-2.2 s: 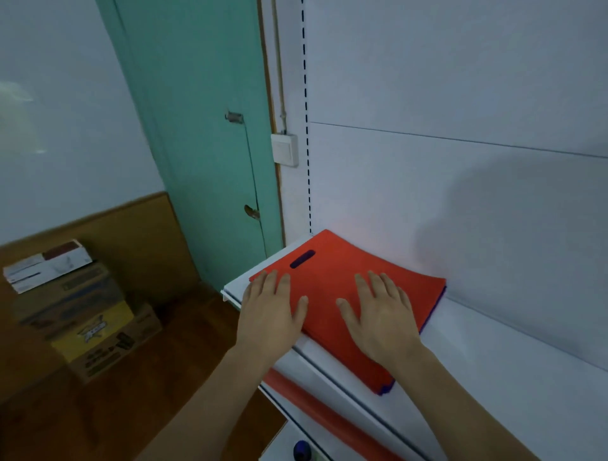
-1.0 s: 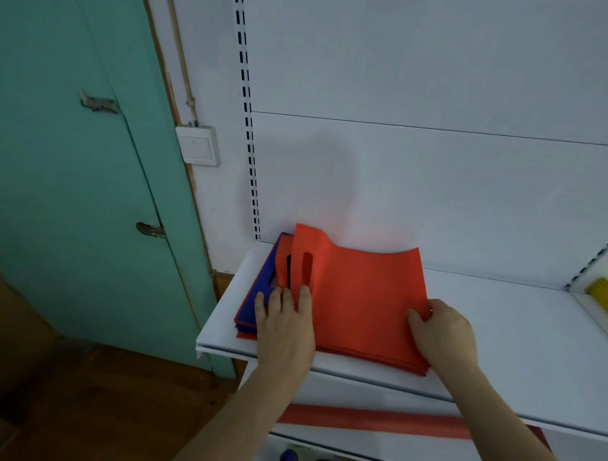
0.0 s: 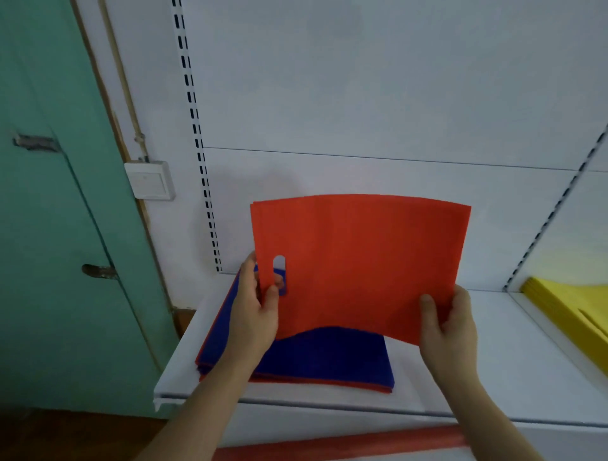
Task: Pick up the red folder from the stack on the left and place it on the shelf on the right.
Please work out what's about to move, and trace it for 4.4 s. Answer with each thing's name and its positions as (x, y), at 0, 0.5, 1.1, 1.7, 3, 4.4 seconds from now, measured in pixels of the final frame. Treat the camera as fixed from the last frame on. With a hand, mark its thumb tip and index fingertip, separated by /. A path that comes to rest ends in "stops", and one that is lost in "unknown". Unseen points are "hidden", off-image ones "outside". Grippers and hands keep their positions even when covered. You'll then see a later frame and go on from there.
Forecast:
red folder-like bag with cut-out handle: (361, 266) (397, 280) outside outside outside outside
left hand: (270, 288)/(258, 252) (311, 278)/(299, 249) (592, 344)/outside outside outside outside
right hand: (429, 300)/(435, 294) (481, 332)/(514, 312) outside outside outside outside

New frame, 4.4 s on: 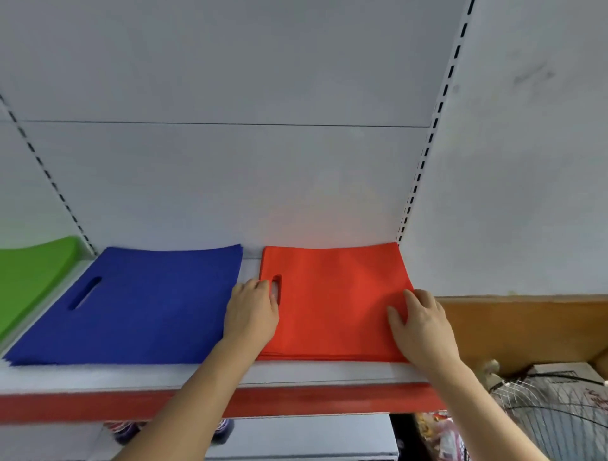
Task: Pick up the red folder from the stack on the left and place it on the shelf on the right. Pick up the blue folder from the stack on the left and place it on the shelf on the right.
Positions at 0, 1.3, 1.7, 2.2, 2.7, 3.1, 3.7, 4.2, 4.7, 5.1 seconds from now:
red folder-like bag with cut-out handle: (337, 302) (220, 291) stops
left hand: (270, 296)/(267, 291) outside outside outside outside outside outside outside outside outside
right hand: (392, 314)/(405, 302) outside outside outside outside outside outside outside outside outside

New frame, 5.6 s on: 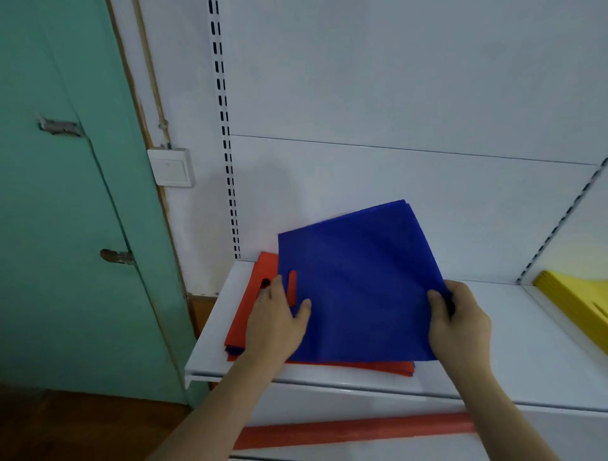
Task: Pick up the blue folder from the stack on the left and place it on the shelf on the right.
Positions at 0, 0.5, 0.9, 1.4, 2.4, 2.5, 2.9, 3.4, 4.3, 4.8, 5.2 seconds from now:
blue folder-like bags with cut-out handles: (361, 287) (378, 255) (382, 261) (531, 319) outside outside outside outside outside outside outside
left hand: (310, 298)/(286, 277) (295, 258)/(301, 251) (294, 265)/(304, 259) (396, 290)/(405, 257) outside outside outside outside outside outside outside
right hand: (439, 298)/(434, 293) (452, 293)/(451, 286) (453, 306)/(464, 294) outside outside outside unknown

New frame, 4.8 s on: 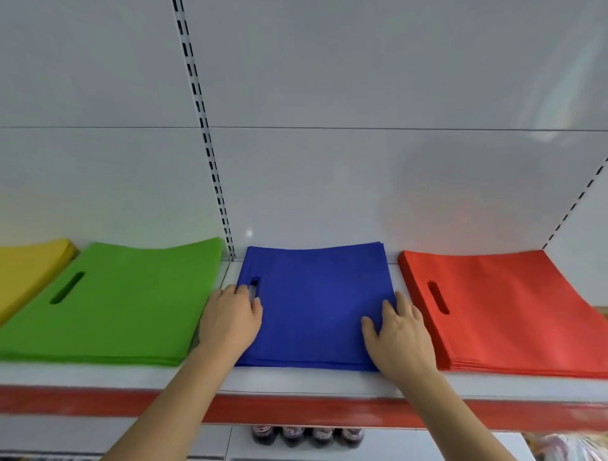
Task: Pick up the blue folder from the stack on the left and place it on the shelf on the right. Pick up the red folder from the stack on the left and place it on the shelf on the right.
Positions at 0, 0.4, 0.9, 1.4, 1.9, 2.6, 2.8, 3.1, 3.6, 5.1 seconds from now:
blue folder-like bags with cut-out handles: (318, 304) (325, 290) stops
left hand: (256, 299)/(246, 300) (252, 297)/(240, 284) (70, 336)/(48, 313) outside outside outside outside outside outside outside
right hand: (367, 319)/(385, 308) (354, 311)/(377, 286) (156, 339)/(192, 296) outside outside outside outside outside outside outside

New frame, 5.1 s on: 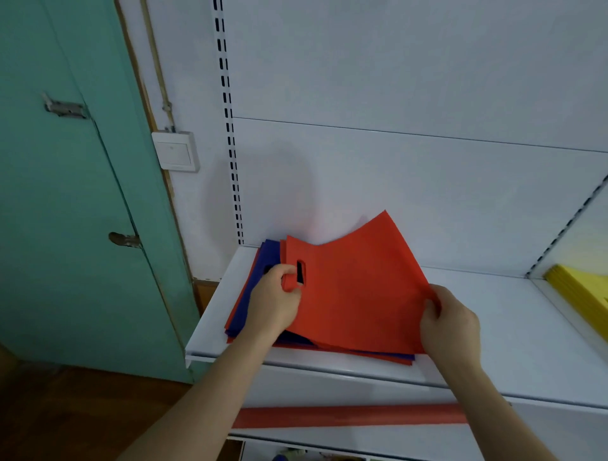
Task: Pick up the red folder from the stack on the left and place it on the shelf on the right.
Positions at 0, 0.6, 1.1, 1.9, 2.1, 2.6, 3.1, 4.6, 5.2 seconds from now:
red folder-like bag with cut-out handle: (359, 290) (381, 256) (441, 265) outside outside outside hidden outside outside
left hand: (296, 288)/(296, 266) (294, 277)/(297, 258) (342, 257)/(346, 240) outside outside outside outside outside outside
right hand: (435, 309)/(426, 293) (450, 303)/(477, 272) (537, 335)/(536, 312) unknown

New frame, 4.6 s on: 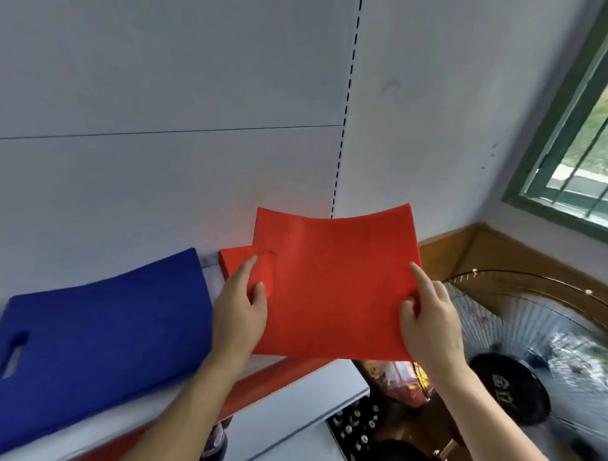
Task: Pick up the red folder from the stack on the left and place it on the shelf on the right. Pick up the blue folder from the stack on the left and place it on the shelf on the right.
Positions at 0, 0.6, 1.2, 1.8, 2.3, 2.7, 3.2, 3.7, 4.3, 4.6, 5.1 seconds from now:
red folder-like bag with cut-out handle: (334, 285) (302, 276) (308, 276) (321, 274) (321, 274) hidden hidden hidden hidden hidden hidden
left hand: (259, 283)/(254, 257) (247, 286)/(239, 276) (269, 288)/(239, 289) (205, 322)/(156, 309) outside unknown
right hand: (410, 301)/(415, 265) (359, 265)/(352, 248) (339, 271)/(348, 262) (260, 298)/(260, 268) outside unknown

